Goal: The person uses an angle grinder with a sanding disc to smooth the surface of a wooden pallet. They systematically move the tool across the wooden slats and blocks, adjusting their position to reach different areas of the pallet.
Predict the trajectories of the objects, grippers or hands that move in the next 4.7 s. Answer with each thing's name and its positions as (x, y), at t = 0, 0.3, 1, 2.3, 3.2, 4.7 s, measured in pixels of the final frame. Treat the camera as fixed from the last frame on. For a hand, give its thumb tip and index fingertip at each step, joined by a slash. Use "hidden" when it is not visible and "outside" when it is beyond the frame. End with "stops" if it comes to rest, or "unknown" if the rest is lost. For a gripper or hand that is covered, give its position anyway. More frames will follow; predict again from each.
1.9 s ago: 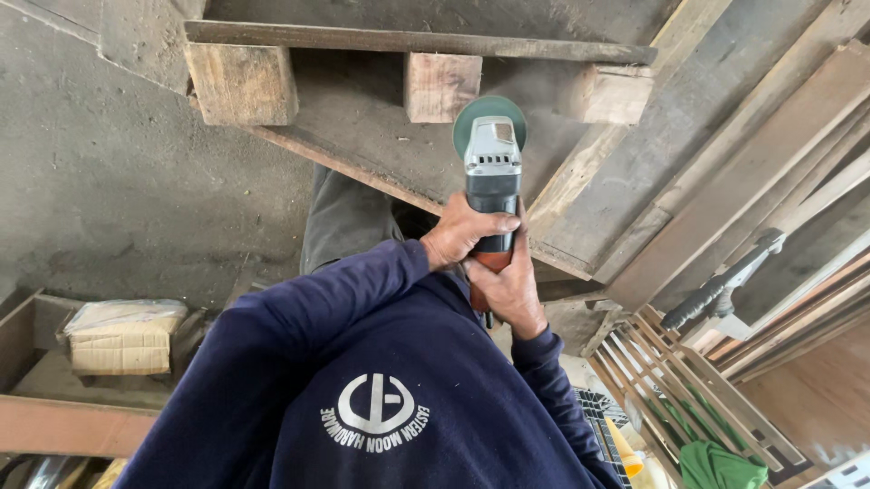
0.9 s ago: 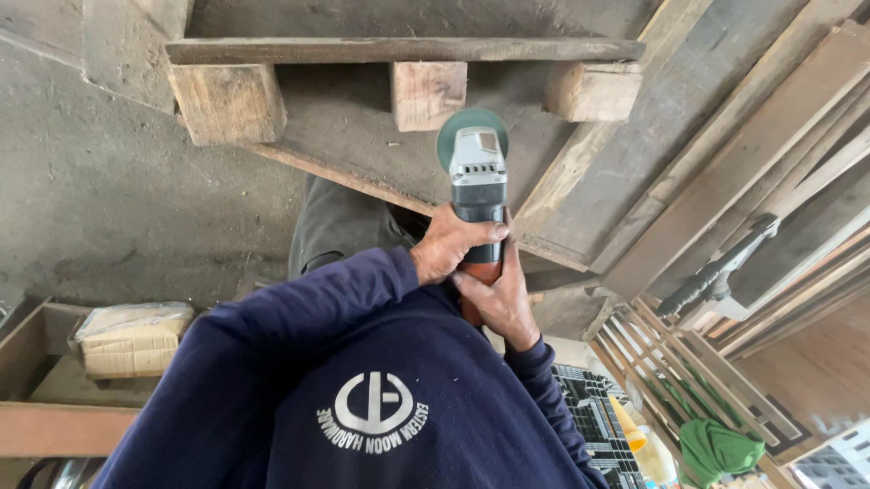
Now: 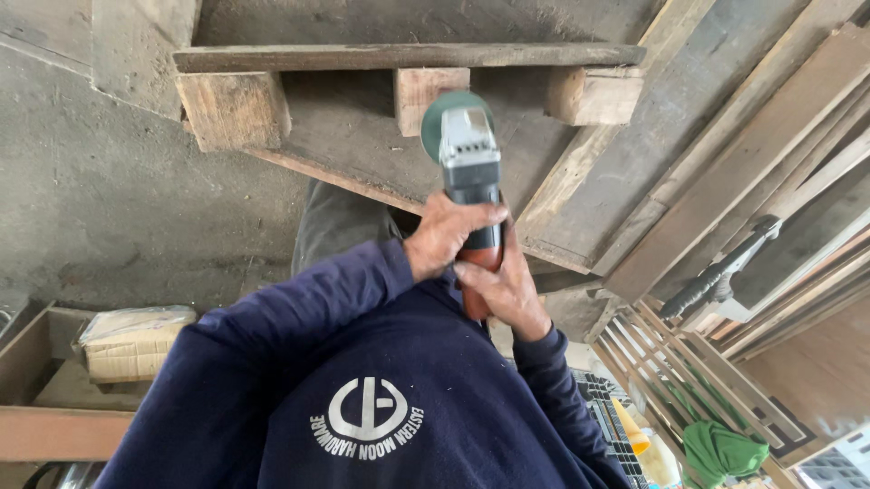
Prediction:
angle grinder with green sanding disc: (470, 182) (480, 176) (483, 197) (400, 162) (278, 155) (233, 146)
left hand: (499, 213)/(495, 206) (505, 212)/(501, 207) (507, 228)/(506, 213) (427, 193)/(431, 186) (301, 187)/(307, 178) (264, 170)/(272, 162)
right hand: (458, 270)/(485, 210) (465, 269)/(489, 217) (462, 264)/(494, 218) (380, 246)/(417, 192) (283, 257)/(318, 190) (229, 241)/(272, 169)

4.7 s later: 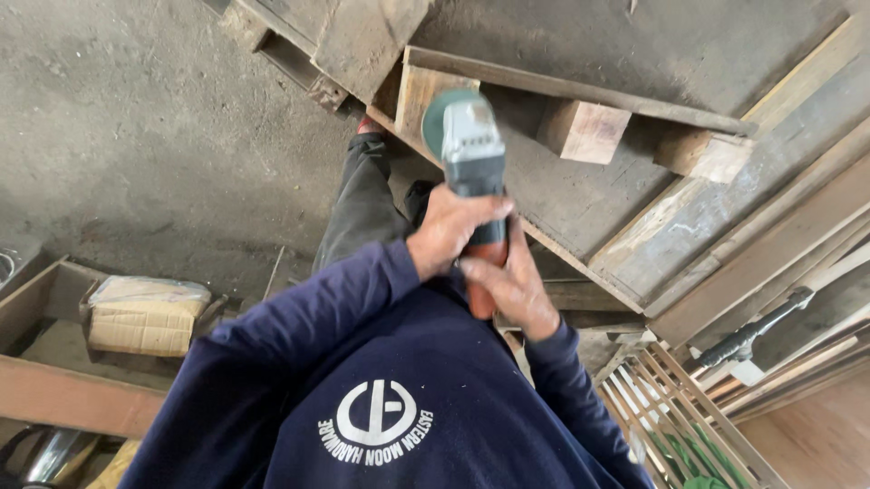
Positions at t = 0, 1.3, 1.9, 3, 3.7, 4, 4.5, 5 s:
angle grinder with green sanding disc: (476, 179) (451, 160) (444, 169) (465, 152) (460, 145) (459, 164) (432, 170) (443, 178)
left hand: (504, 206)/(501, 198) (480, 185)/(480, 181) (475, 190)/(474, 182) (494, 182)/(494, 171) (482, 176)/(492, 169) (481, 192)/(485, 176) (459, 196)/(467, 185) (466, 200)/(469, 181)
right hand: (465, 263)/(490, 202) (449, 251)/(471, 191) (446, 256)/(466, 192) (463, 243)/(493, 183) (460, 237)/(491, 167) (455, 252)/(488, 176) (445, 254)/(470, 187) (443, 256)/(466, 184)

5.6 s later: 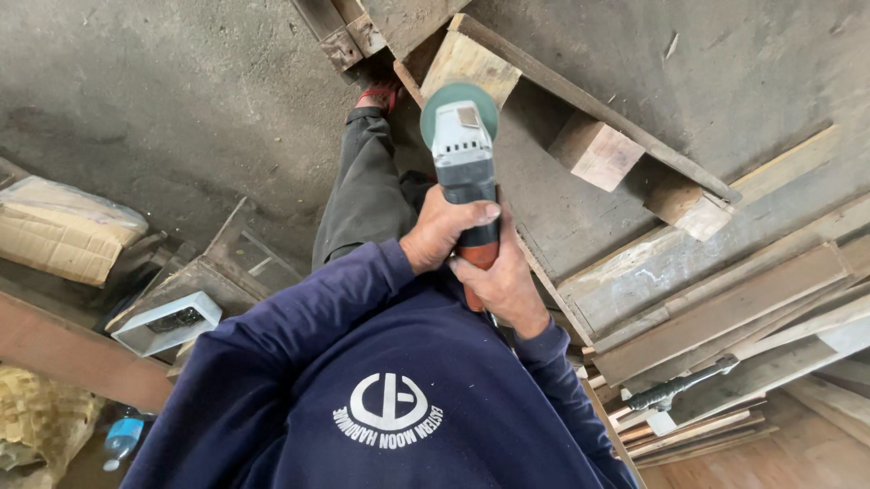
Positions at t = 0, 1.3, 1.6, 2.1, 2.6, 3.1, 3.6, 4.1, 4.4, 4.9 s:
angle grinder with green sanding disc: (465, 177) (486, 182) (493, 170) (494, 172) (502, 159) (505, 133) (496, 142) (507, 124) (506, 136) (510, 154)
left hand: (492, 210)/(496, 198) (512, 212)/(509, 202) (517, 204)/(512, 196) (523, 199)/(517, 192) (523, 195)/(520, 187) (528, 165)/(524, 156) (518, 177)/(516, 165) (529, 162)/(531, 152) (529, 173)/(533, 160) (530, 190)/(530, 176)
right hand: (456, 262)/(490, 201) (463, 263)/(497, 208) (467, 256)/(497, 206) (469, 253)/(505, 201) (470, 251)/(502, 205) (479, 222)/(515, 166) (469, 232)/(505, 176) (481, 214)/(527, 160) (476, 219)/(524, 165) (479, 233)/(529, 175)

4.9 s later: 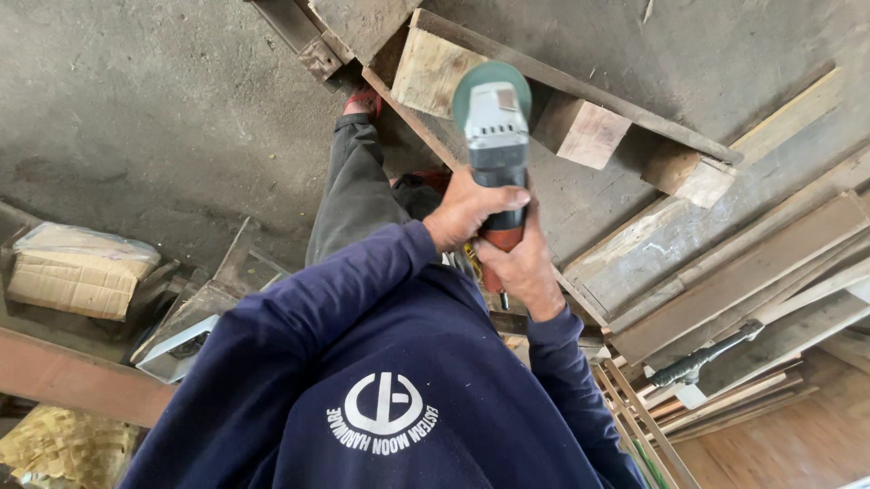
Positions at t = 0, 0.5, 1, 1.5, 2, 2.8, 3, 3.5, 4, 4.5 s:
angle grinder with green sanding disc: (499, 160) (486, 190) (478, 186) (469, 176) (466, 176) (521, 170) (505, 144) (559, 73) (526, 43) (589, 80)
left hand: (522, 195)/(522, 179) (511, 226)/(509, 208) (500, 221)/(501, 204) (493, 209)/(498, 194) (484, 210)/(492, 195) (540, 208)/(541, 193) (533, 175)/(534, 163) (599, 101)/(592, 85) (587, 57)/(574, 38) (652, 93)/(633, 67)
right hand: (477, 241)/(521, 178) (464, 266)/(500, 220) (457, 263)/(493, 210) (452, 259)/(500, 190) (448, 257)/(499, 188) (496, 250)/(535, 193) (503, 233)/(535, 166) (570, 173)/(597, 71) (590, 127)/(576, 8) (645, 155)/(636, 48)

